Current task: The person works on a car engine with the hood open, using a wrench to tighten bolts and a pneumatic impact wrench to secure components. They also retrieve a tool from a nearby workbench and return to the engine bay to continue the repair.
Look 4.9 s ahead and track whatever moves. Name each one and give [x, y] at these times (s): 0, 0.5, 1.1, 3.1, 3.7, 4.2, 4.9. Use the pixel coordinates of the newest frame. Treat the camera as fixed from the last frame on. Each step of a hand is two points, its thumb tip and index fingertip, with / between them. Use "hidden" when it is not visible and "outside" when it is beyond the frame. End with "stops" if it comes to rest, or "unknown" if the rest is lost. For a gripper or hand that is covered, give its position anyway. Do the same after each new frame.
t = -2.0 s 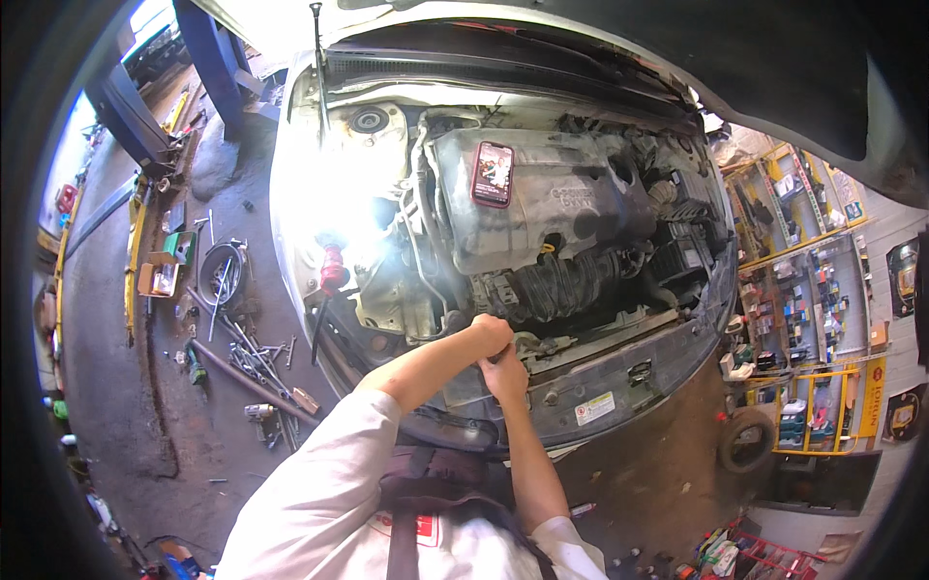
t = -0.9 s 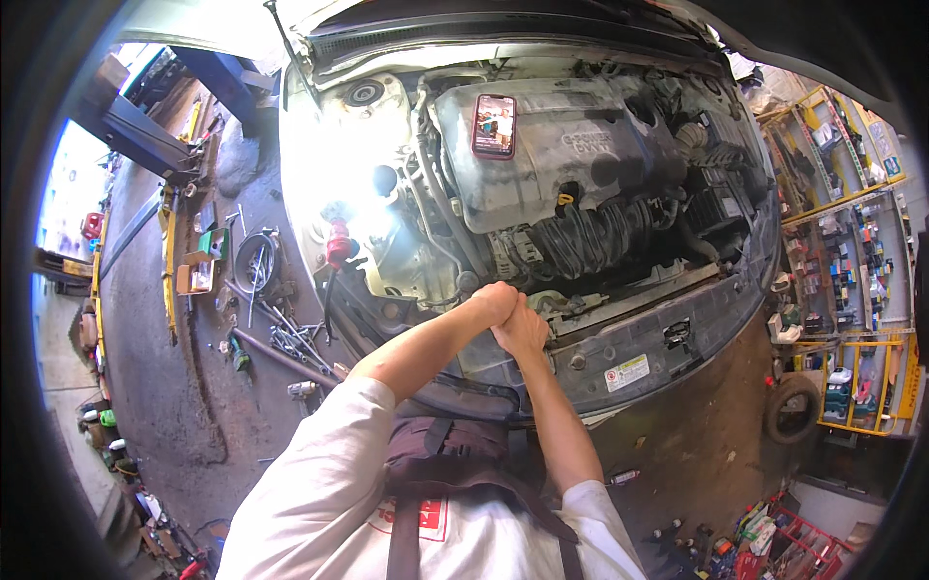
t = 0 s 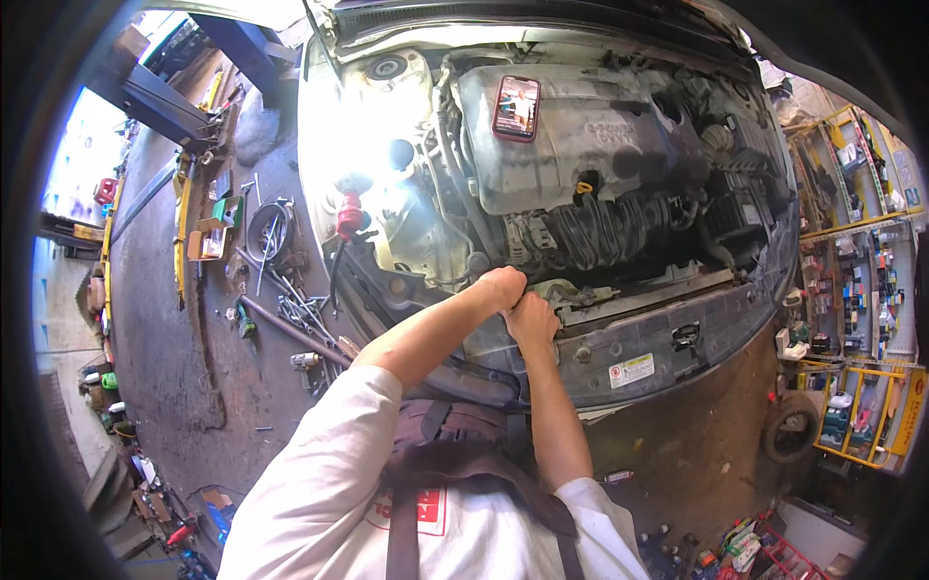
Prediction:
left hand: [502, 307]/[509, 296] [507, 306]/[509, 296] [511, 300]/[507, 294] [540, 303]/[540, 287] stops
right hand: [502, 307]/[526, 307] [501, 310]/[521, 297] [503, 314]/[519, 304] [541, 320]/[528, 294] stops

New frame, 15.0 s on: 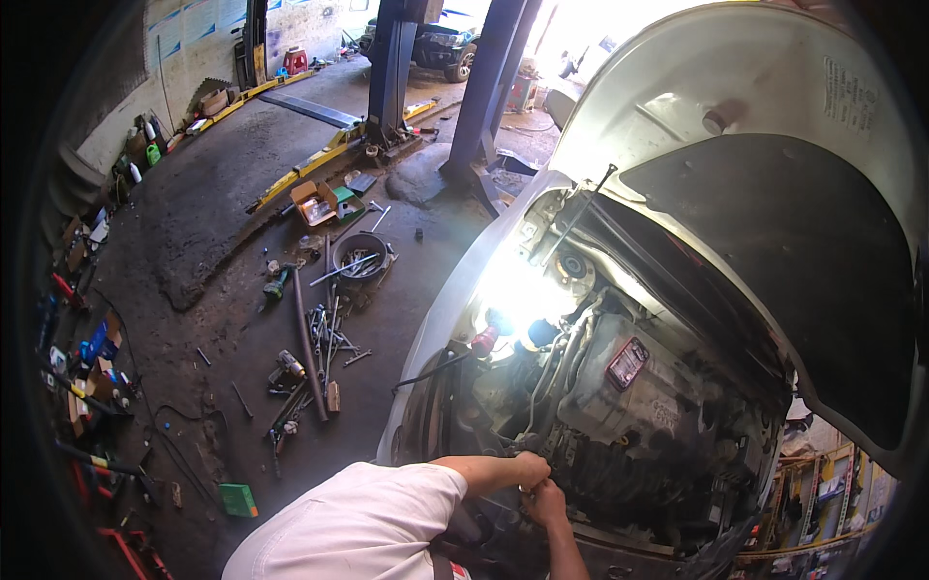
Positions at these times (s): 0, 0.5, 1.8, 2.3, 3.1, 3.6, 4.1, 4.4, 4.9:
left hand: [523, 491]/[532, 482] [523, 490]/[532, 482] [522, 489]/[532, 482] [520, 490]/[534, 484] [510, 477]/[516, 474] stops

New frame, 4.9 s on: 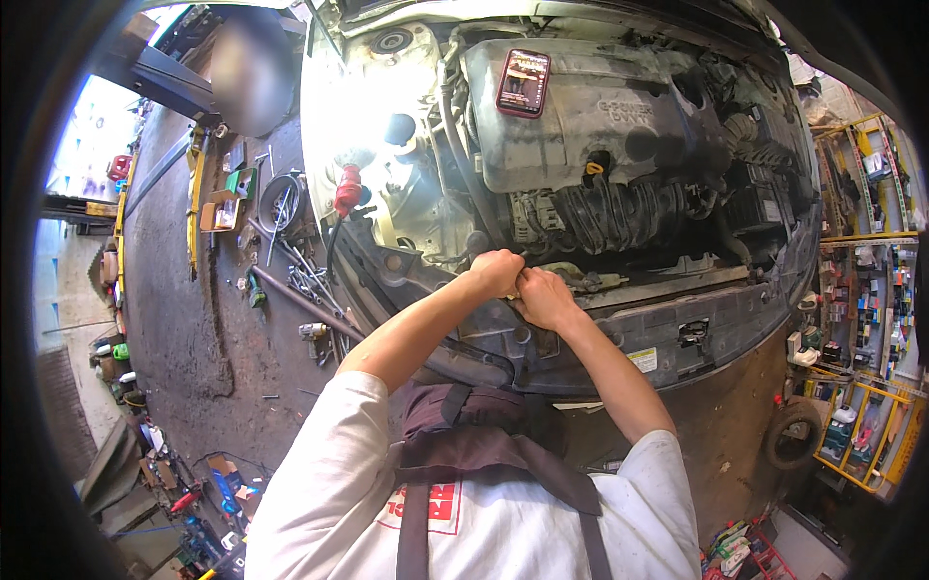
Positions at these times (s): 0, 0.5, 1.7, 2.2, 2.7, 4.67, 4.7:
left hand: [509, 285]/[510, 276] [506, 283]/[509, 276] [541, 272]/[548, 264] [542, 272]/[549, 264] [537, 276]/[542, 268] [533, 278]/[534, 272] [532, 279]/[533, 273]
right hand: [519, 300]/[519, 287] [519, 299]/[519, 286] [537, 282]/[546, 275] [537, 285]/[545, 278] [533, 286]/[541, 278] [534, 292]/[535, 281] [534, 293]/[535, 282]

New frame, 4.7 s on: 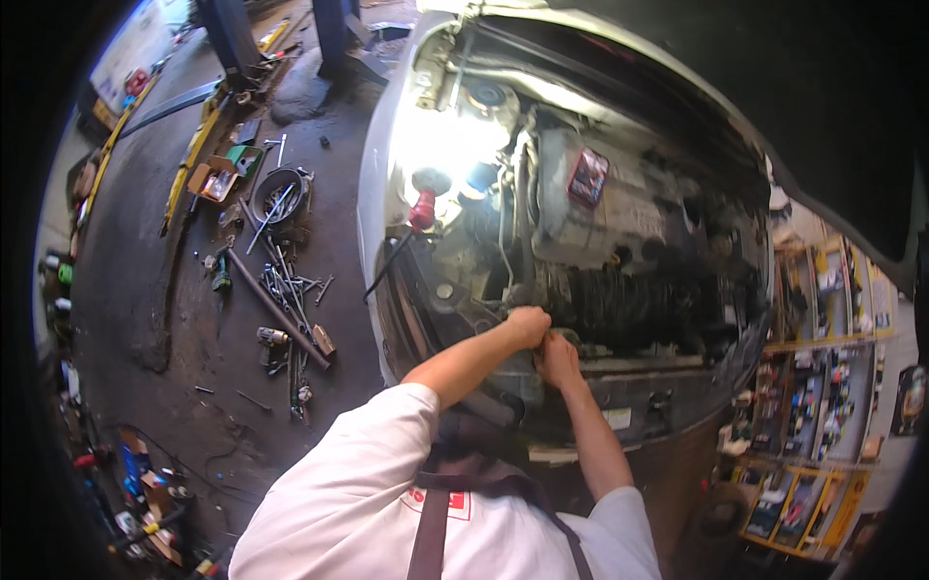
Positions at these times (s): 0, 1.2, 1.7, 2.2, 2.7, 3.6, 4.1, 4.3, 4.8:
small round black part: hidden [569, 383] [572, 420] stops
thin screwdriver: hidden [481, 341] [498, 366] stops
left hand: [535, 338]/[534, 333] [492, 348]/[495, 337] [503, 369]/[506, 359] stops
right hand: [537, 350]/[539, 341] [556, 381]/[571, 369] [560, 417]/[577, 410] stops

